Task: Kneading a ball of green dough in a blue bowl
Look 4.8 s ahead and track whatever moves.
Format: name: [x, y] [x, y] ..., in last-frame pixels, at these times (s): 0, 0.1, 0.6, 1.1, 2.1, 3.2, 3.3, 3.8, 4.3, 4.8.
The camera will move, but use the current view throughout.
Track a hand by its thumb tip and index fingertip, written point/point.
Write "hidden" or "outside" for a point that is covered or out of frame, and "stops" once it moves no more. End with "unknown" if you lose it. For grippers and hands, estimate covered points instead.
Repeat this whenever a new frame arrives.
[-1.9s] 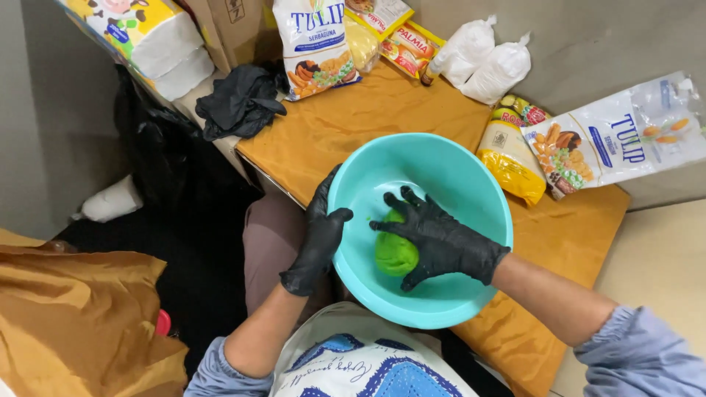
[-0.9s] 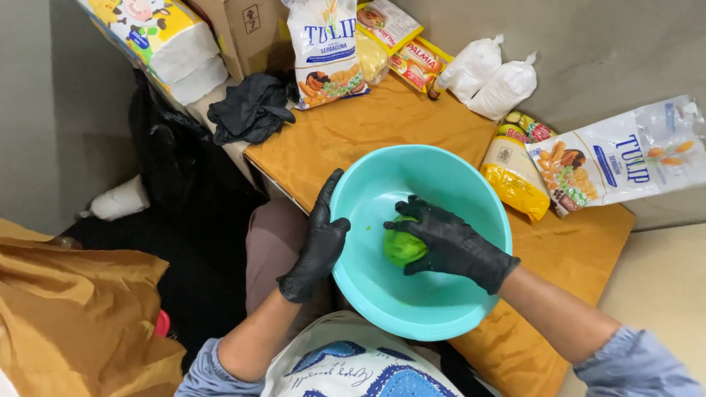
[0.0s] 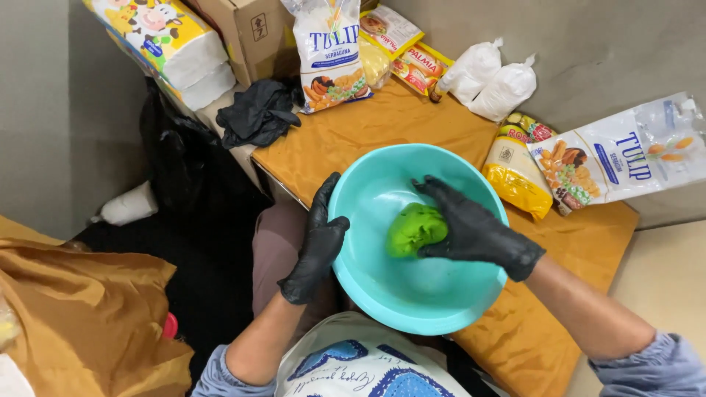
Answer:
green dough ball: [418, 229] [408, 232] [393, 222] [410, 217] [414, 213] [388, 235] [387, 237] [417, 214] [396, 244] [405, 216]
right hand: [420, 259]/[413, 183] [406, 277]/[386, 206] [369, 226]/[375, 194] [411, 244]/[406, 188] [405, 232]/[406, 192] [377, 266]/[353, 215] [377, 277]/[358, 232] [402, 220]/[413, 191] [382, 276]/[374, 236] [385, 216]/[394, 181]

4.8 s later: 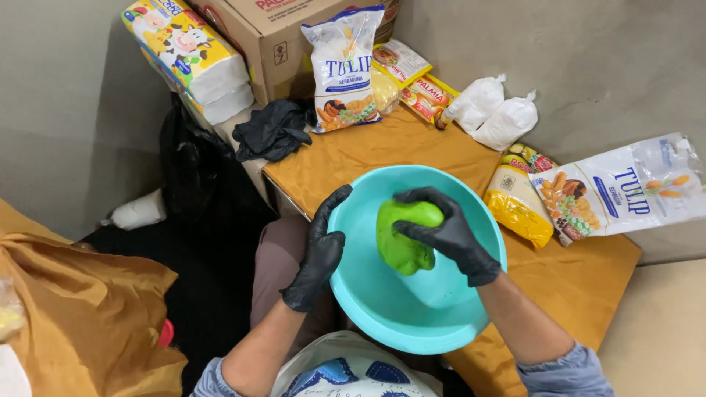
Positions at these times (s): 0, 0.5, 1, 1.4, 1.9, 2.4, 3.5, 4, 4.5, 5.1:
green dough ball: [408, 235] [396, 248] [415, 216] [383, 214] [380, 279] [397, 205] [393, 277] [393, 249] [397, 242] [382, 265]
left hand: [339, 236]/[344, 187] [343, 233]/[343, 187] [342, 240]/[339, 187] [342, 232]/[340, 179] [343, 222]/[336, 179] [345, 232]/[351, 182] [342, 230]/[343, 184] [340, 228]/[343, 182] [344, 227]/[345, 182] [346, 225]/[349, 178]
right hand: [388, 234]/[398, 200] [386, 277]/[385, 233] [399, 194]/[414, 188] [363, 194]/[383, 187] [368, 290]/[352, 268] [403, 224]/[398, 193] [416, 291]/[407, 260] [394, 304]/[377, 215] [372, 251]/[372, 208] [373, 291]/[366, 239]

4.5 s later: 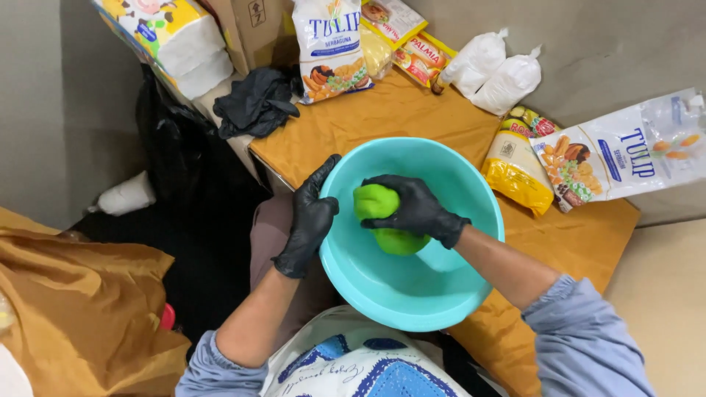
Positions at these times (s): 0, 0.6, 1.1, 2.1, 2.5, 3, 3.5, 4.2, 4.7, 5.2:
green dough ball: [392, 219] [377, 244] [392, 217] [387, 222] [414, 226] [397, 259] [416, 240] [387, 245] [434, 251] [413, 245]
left hand: [335, 206]/[334, 158] [337, 204]/[338, 154] [337, 206]/[341, 157] [339, 205]/[342, 155] [336, 207]/[344, 156] [339, 206]/[345, 159] [337, 206]/[346, 160] [343, 198]/[347, 166] stops
right hand: [365, 229]/[364, 184] [368, 271]/[359, 218] [388, 227]/[391, 164] [366, 230]/[376, 197] [431, 237]/[455, 213] [379, 286]/[369, 227] [423, 265]/[426, 189] [354, 266]/[356, 235] [436, 274]/[436, 221] [387, 250]/[393, 223]

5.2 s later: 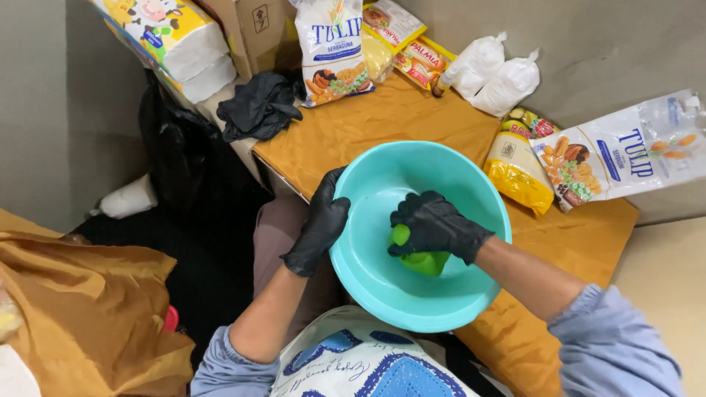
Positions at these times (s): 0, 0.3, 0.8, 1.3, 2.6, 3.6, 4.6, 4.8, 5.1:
green dough ball: [420, 246] [418, 230] [399, 239] [422, 211] [395, 226] [401, 234] [390, 249] [391, 238] [425, 244]
right hand: [394, 251]/[400, 224] [404, 221]/[413, 205] [387, 274]/[373, 214] [401, 196]/[417, 175] [373, 235]/[365, 205] [369, 248]/[377, 216] [366, 263]/[364, 229] [362, 241]/[363, 209] [443, 278]/[435, 197]

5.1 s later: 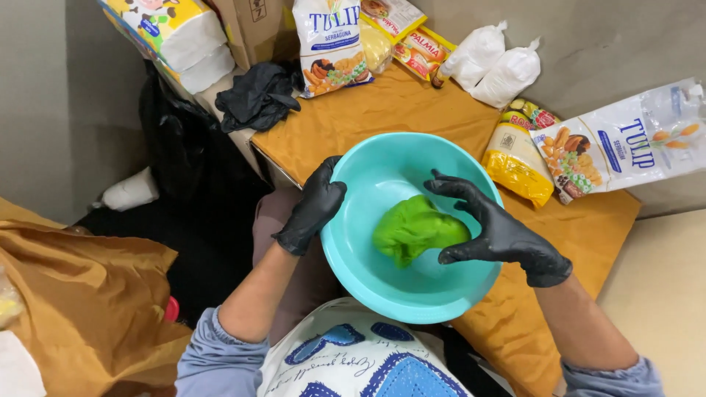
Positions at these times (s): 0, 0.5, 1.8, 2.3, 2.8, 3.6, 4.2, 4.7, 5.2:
green dough ball: [418, 230] [400, 225] [409, 205] [406, 235] [396, 220] [387, 218] [415, 226] [397, 227] [394, 237]
right hand: [436, 264]/[429, 184] [365, 247]/[369, 206] [400, 205]/[408, 172] [406, 271]/[390, 220] [375, 221]/[377, 191] [373, 224]/[361, 197] [415, 250]/[414, 194] [377, 214]/[379, 194] [391, 288]/[376, 203]

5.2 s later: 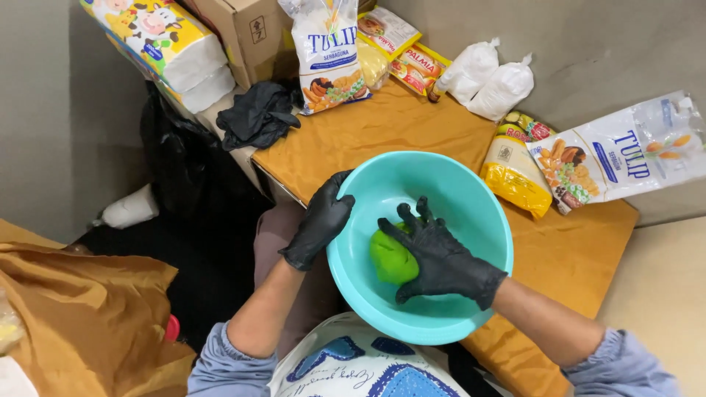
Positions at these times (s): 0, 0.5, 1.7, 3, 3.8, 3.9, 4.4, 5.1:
green dough ball: [397, 254] [395, 236] [435, 262] [413, 224] [403, 230] [406, 230] [408, 221] [416, 238]
light blue plastic bowl: [420, 247] [419, 244] [414, 241] [408, 221] [413, 227] stops
left hand: [350, 197]/[355, 171] [347, 201]/[353, 167] [346, 200]/[359, 160] [452, 230]/[454, 202] [415, 278]/[426, 233] [424, 269]/[423, 235] [450, 207]/[432, 189] [453, 237]/[432, 225]
right hand: [395, 305]/[378, 220] [370, 238]/[381, 197] [438, 275]/[431, 239] [467, 224]/[461, 202] [468, 220]/[457, 208] [468, 221]/[458, 207] [471, 226]/[459, 212] [470, 228]/[456, 213]

